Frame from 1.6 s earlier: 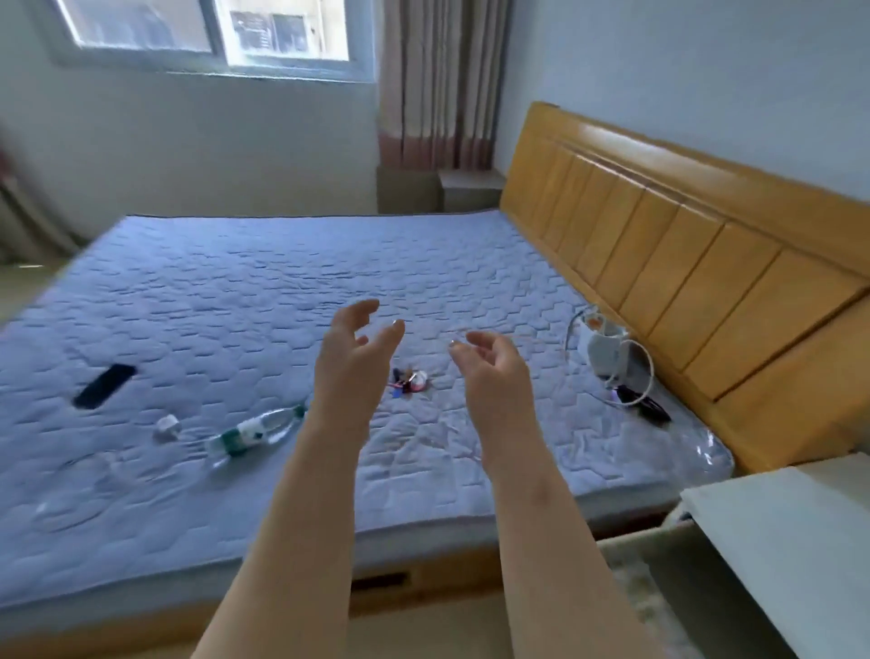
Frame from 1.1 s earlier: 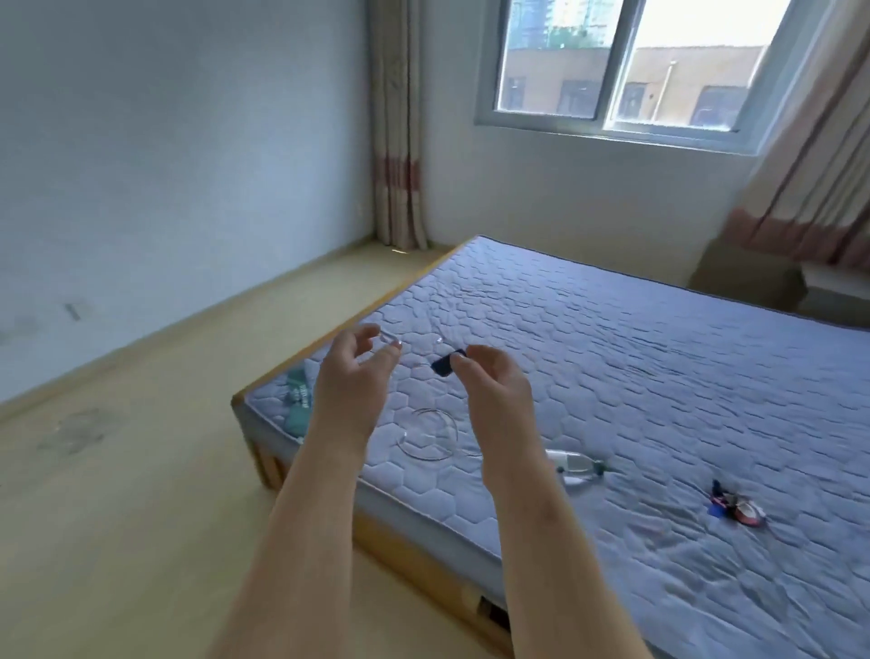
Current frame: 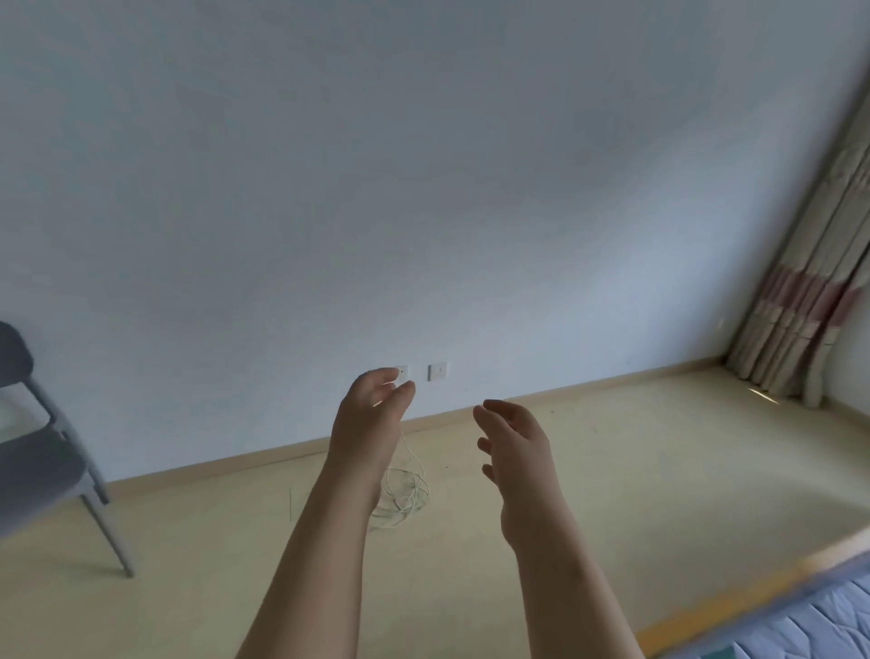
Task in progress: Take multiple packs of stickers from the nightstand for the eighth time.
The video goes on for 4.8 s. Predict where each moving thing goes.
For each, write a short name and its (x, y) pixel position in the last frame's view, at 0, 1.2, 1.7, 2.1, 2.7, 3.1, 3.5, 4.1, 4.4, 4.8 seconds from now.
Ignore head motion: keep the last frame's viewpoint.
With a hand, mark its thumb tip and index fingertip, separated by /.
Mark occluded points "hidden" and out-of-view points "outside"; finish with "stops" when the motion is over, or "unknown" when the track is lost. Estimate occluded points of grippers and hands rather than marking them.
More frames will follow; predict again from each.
left hand: (405, 377)/(401, 362) (617, 257)/(616, 254) (697, 257)/(700, 255) (774, 255)/(778, 252) (809, 250)/(813, 247) (866, 261)/(869, 259) outside outside outside outside
right hand: (475, 407)/(479, 395) (645, 270)/(647, 270) (727, 266)/(729, 266) (803, 263)/(804, 264) (834, 254)/(836, 254) outside outside outside outside outside

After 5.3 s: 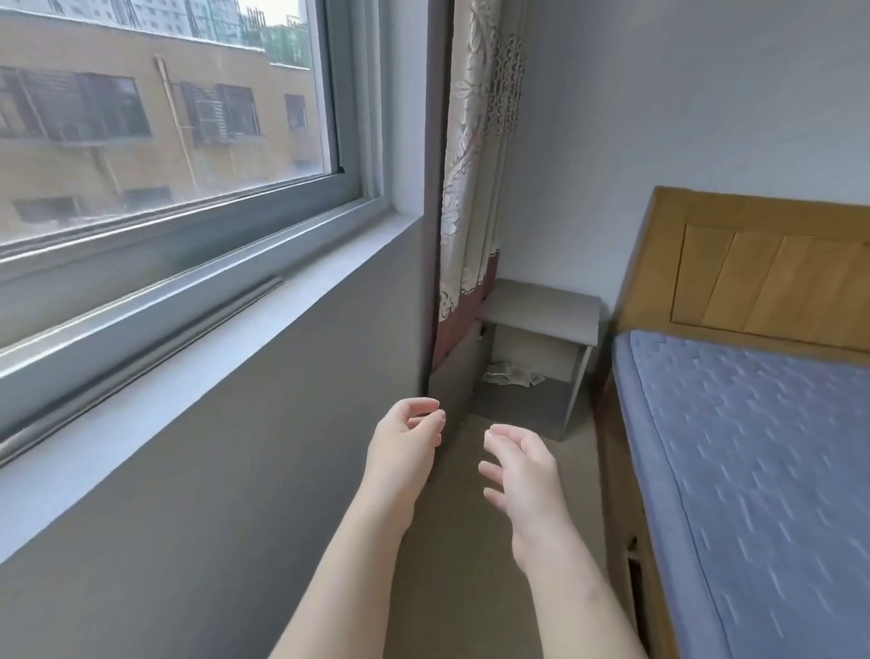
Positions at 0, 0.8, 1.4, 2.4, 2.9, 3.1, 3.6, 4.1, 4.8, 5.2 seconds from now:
bunch of white and yellow sticker packs: (513, 375) (513, 375) (513, 375) (513, 375) (513, 375) (514, 371) (519, 377) (518, 390) (510, 394) (511, 398)
left hand: (438, 410)/(441, 397) (528, 277)/(531, 273) (521, 280)/(523, 276) (499, 395)/(497, 393) (500, 405)/(492, 394) stops
right hand: (487, 434)/(484, 425) (563, 283)/(560, 281) (539, 278)/(538, 276) (514, 402)/(514, 403) (512, 393)/(511, 386) (505, 381)/(506, 371) (508, 394)/(510, 385) (509, 383)/(509, 374) (511, 394)/(506, 395) (516, 385)/(520, 378)

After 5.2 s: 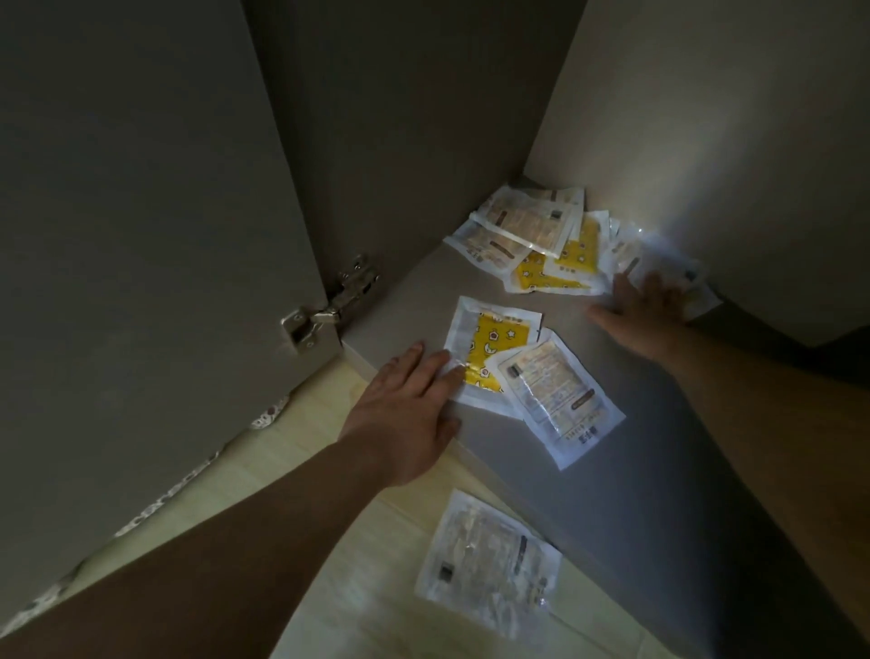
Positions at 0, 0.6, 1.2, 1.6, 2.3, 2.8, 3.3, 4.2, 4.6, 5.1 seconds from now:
bunch of white and yellow sticker packs: (523, 380) (531, 404) (465, 480) (447, 569) (416, 590) (416, 590) (415, 570) (422, 554) (432, 542) (443, 566)
left hand: (461, 405)/(464, 346) (460, 429)/(462, 377) (424, 473)/(424, 474) (388, 498)/(381, 472) (455, 436)/(469, 375) (416, 441)/(435, 406) (394, 588)/(400, 466) (404, 540)/(371, 528) (419, 529)/(387, 497) (451, 554)/(447, 536)
right hand: (579, 301)/(607, 273) (496, 446)/(532, 378) (496, 523)/(486, 481) (550, 485)/(564, 447) (522, 331)/(557, 281) (479, 498)/(497, 448) (442, 554)/(444, 476) (463, 558)/(483, 505) (449, 555)/(486, 521) (489, 493)/(440, 492)

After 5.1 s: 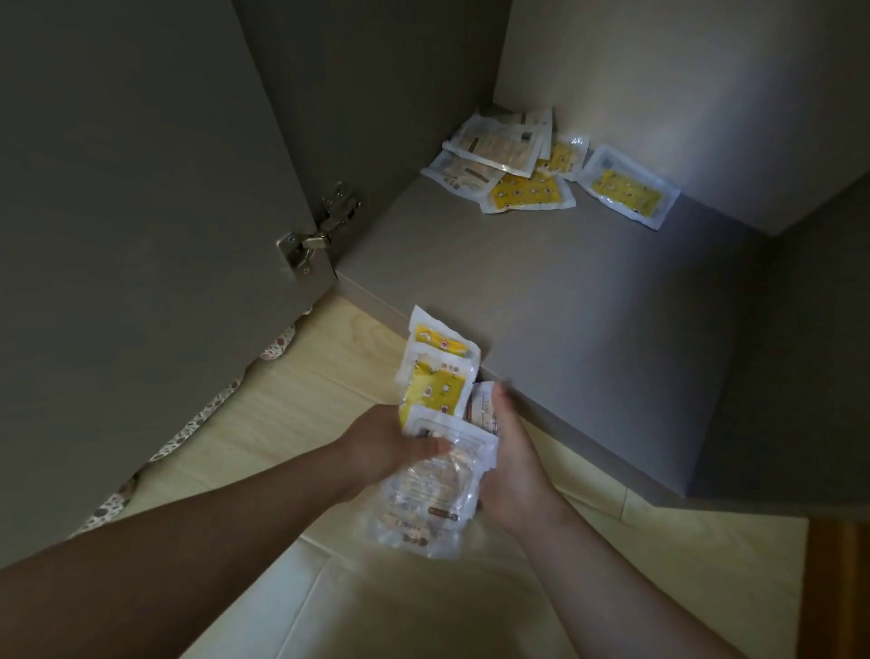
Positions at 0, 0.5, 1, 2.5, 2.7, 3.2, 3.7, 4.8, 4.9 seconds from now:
bunch of white and yellow sticker packs: (442, 435) (453, 438) (462, 444) (406, 601) (405, 601) (419, 519) (417, 502) hidden hidden
left hand: (452, 438)/(447, 426) (441, 392)/(435, 424) (427, 386)/(420, 393) (377, 554)/(364, 514) (374, 536)/(362, 501) (386, 471)/(405, 475) (365, 443)/(381, 449) unknown
right hand: (480, 384)/(438, 393) (470, 415)/(455, 414) (467, 425)/(469, 413) (433, 574)/(442, 525) (434, 575)/(430, 518) (443, 499)/(441, 459) (427, 482)/(434, 449) unknown

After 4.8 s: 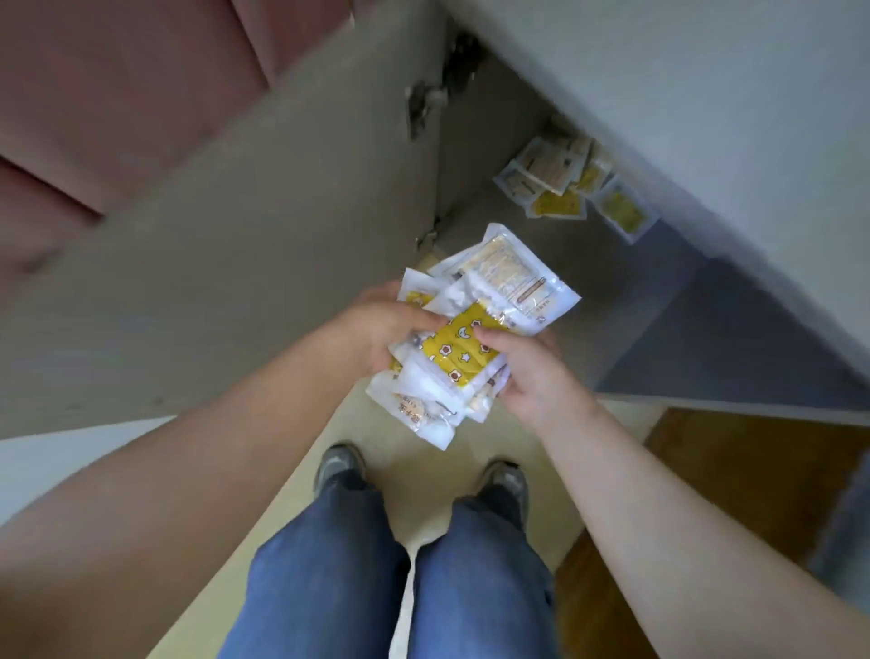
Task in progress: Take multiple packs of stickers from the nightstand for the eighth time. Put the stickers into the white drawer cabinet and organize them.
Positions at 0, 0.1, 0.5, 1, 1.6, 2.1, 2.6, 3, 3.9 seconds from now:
right hand: (463, 334)/(474, 307) (475, 331)/(490, 294) unknown

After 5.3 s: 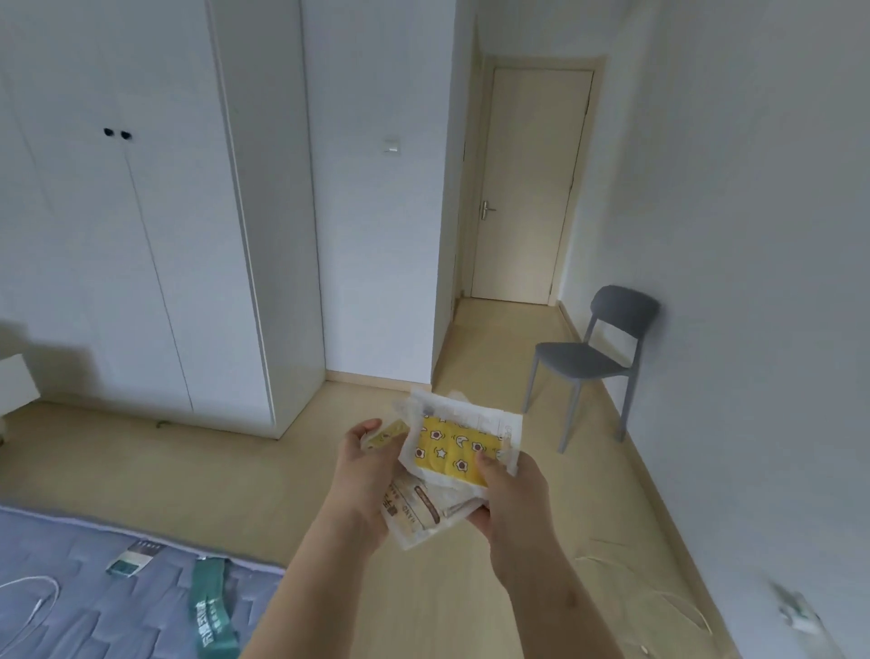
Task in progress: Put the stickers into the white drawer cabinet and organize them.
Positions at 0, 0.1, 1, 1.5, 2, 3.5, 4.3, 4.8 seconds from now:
bunch of white and yellow sticker packs: (446, 462) (449, 427) (325, 303) (205, 289) (94, 273) outside outside outside
left hand: (411, 431)/(389, 416) (421, 398)/(402, 388) (298, 302)/(283, 302) (177, 285)/(159, 285) (78, 267)/(60, 257) outside outside outside
right hand: (474, 456)/(474, 444) (474, 423)/(474, 409) (352, 297)/(353, 291) (226, 280)/(228, 282) (114, 273)/(111, 278) outside outside outside

